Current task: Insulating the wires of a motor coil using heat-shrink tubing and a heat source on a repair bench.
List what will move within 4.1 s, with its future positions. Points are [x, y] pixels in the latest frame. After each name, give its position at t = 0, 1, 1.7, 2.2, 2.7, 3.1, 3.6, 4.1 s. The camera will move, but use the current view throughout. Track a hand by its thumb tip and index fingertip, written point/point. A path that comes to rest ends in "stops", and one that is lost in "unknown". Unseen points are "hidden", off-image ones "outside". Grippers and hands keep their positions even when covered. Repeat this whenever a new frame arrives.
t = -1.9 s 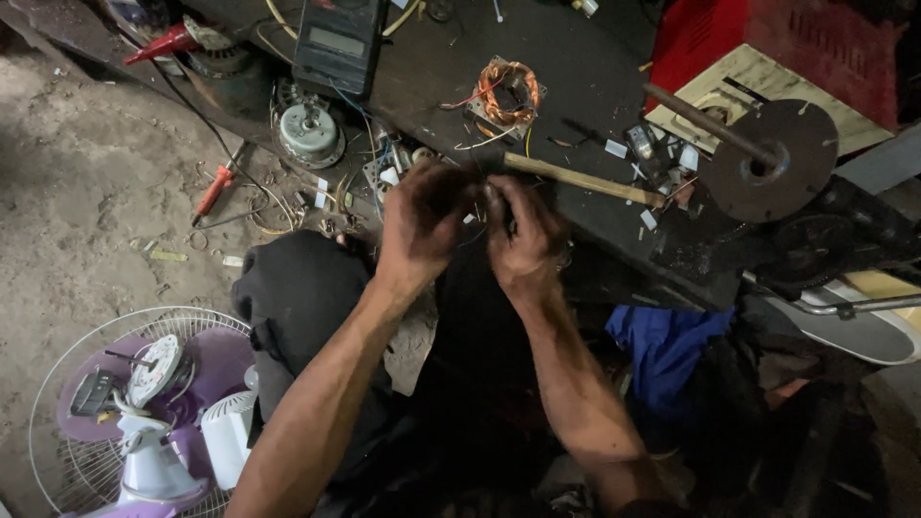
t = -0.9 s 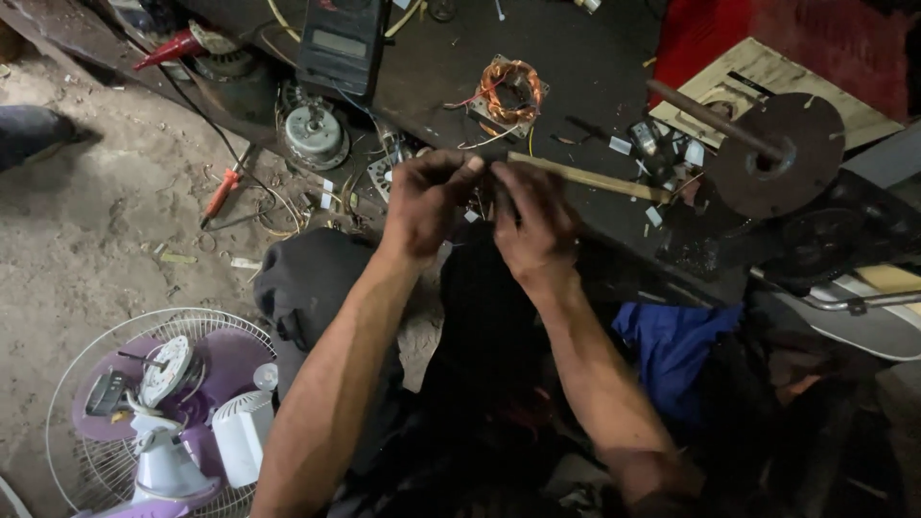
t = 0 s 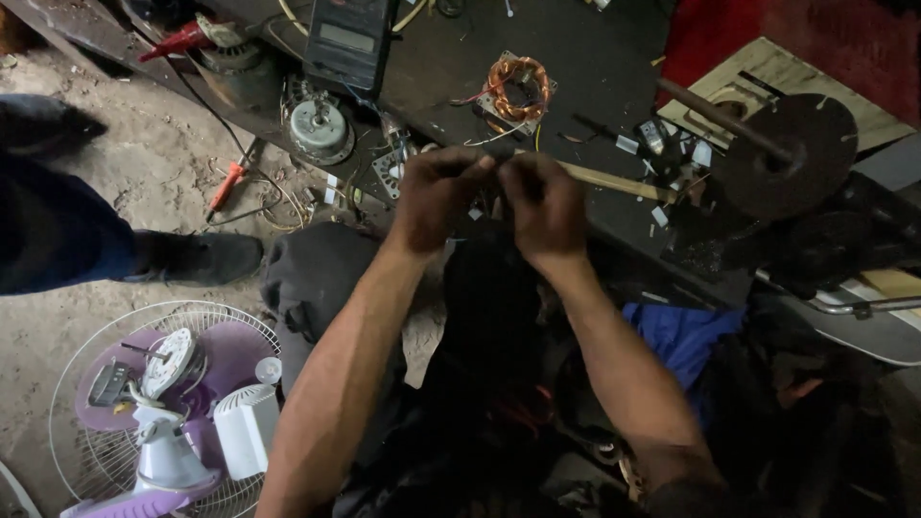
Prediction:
left hand: [491, 162]/[496, 165] [465, 188]/[472, 180] [476, 222]/[468, 188] [427, 192]/[419, 168] [423, 192]/[414, 173] [426, 192]/[420, 181] [427, 194]/[422, 183] [434, 195]/[428, 183]
right hand: [512, 166]/[506, 173] [513, 186]/[520, 171] [588, 174]/[589, 164] [609, 182]/[618, 175] [581, 157]/[596, 147] [536, 144]/[558, 123] [544, 130]/[571, 122] [544, 144]/[568, 118]

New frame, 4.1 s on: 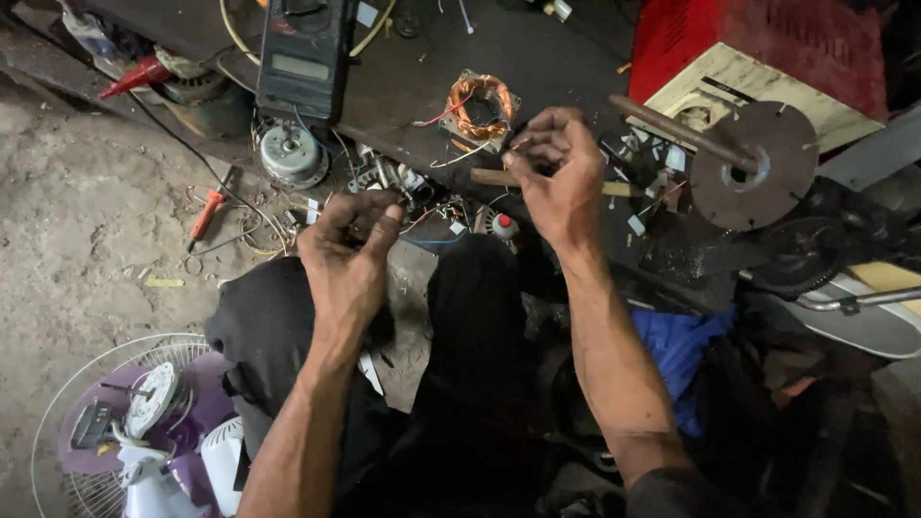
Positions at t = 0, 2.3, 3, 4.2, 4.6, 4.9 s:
orange-handled soldering iron: [216, 199] [127, 300] outside [472, 287] [488, 321] [466, 413]
left hand: [402, 211]/[395, 201] [161, 290]/[155, 302] outside outside outside outside

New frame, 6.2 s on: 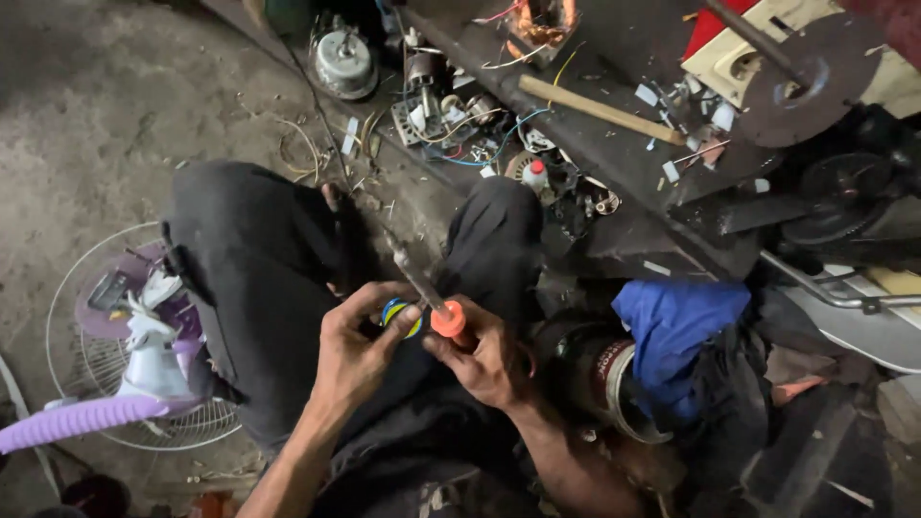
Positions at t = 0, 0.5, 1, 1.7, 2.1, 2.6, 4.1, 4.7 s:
orange-handled soldering iron: [446, 317] [475, 294] [526, 237] [645, 189] [617, 183] [628, 191] [601, 195] [605, 195]
small blue and yellow solder spool: [401, 318] [413, 313] [418, 212] [425, 55] [378, 29] [376, 40] [385, 64] [386, 65]
left hand: [415, 314]/[414, 298] [430, 321]/[434, 306] [435, 284]/[444, 266] [473, 82]/[471, 72] [430, 44]/[427, 44] [421, 57]/[420, 36] [425, 79]/[431, 59] [430, 73]/[433, 60]
right hand: [422, 338]/[437, 342] [459, 314]/[467, 290] [500, 266]/[504, 255] [614, 210]/[642, 189] [615, 209]/[637, 191] [627, 215]/[642, 196] [601, 216]/[621, 196] [604, 218]/[621, 196]

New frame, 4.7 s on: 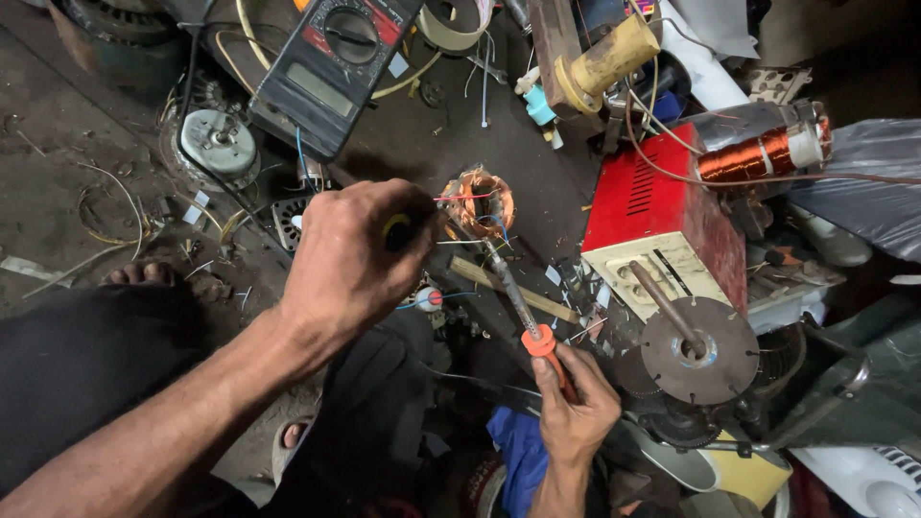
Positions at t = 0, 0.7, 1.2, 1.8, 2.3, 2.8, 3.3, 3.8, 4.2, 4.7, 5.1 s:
small blue and yellow solder spool: [397, 232] [402, 232] [401, 235] [402, 237] [404, 238] [406, 237] [409, 239] [411, 240] [415, 241] stops
left hand: [426, 229]/[431, 217] [427, 233]/[432, 216] [430, 228]/[429, 222] [430, 233]/[436, 220] [426, 239]/[434, 224] [426, 239]/[435, 221] [431, 239]/[438, 224] [432, 243]/[444, 226] [439, 243]/[442, 227] [440, 245]/[446, 229] [441, 245]/[449, 229]

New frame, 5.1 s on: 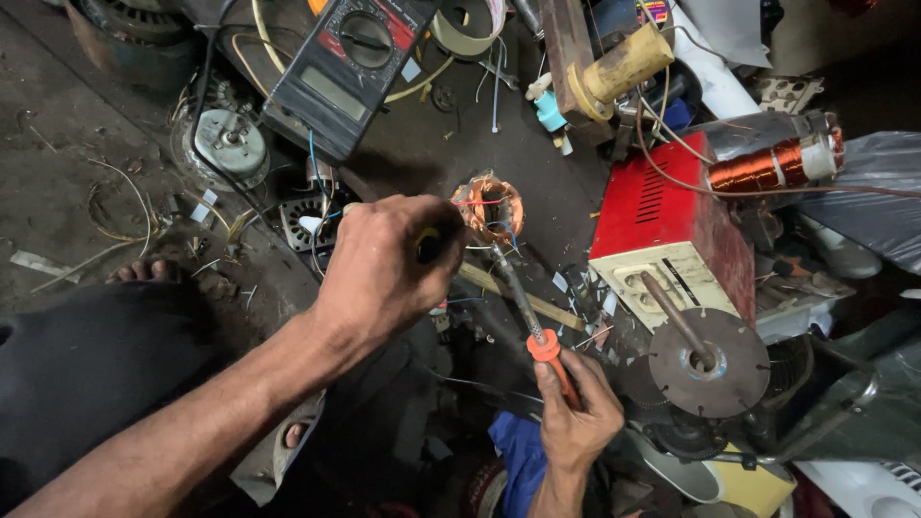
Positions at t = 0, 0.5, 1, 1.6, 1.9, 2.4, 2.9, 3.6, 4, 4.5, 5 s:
small blue and yellow solder spool: [429, 246] [436, 250] [438, 253] [441, 253] [442, 251] [446, 251] [447, 252] [434, 249] [389, 206] [361, 197] [422, 247]
left hand: [449, 248]/[457, 232] [454, 255]/[462, 239] [455, 257]/[470, 230] [467, 251]/[474, 229] [463, 253]/[470, 235] [462, 254]/[469, 241] [462, 254]/[468, 241] [454, 251]/[465, 232] [443, 186]/[431, 198] [417, 192]/[408, 214] [461, 233]/[447, 234]

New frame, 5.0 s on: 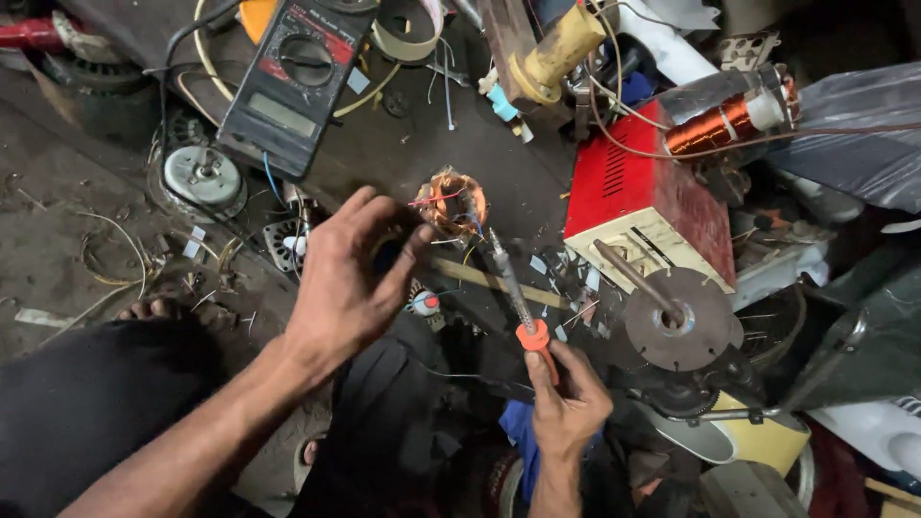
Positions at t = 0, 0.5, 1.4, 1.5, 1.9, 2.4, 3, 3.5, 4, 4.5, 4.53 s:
small blue and yellow solder spool: [389, 252] [400, 253] [401, 260] [402, 259] [410, 258] [416, 256] stops
left hand: [424, 234]/[412, 236] [437, 239]/[424, 239] [436, 247]/[434, 239] [437, 247]/[431, 243] [440, 246]/[441, 241] [447, 246]/[447, 243] [445, 243]/[440, 245] [439, 242]/[429, 245] [442, 239]/[436, 240] stops

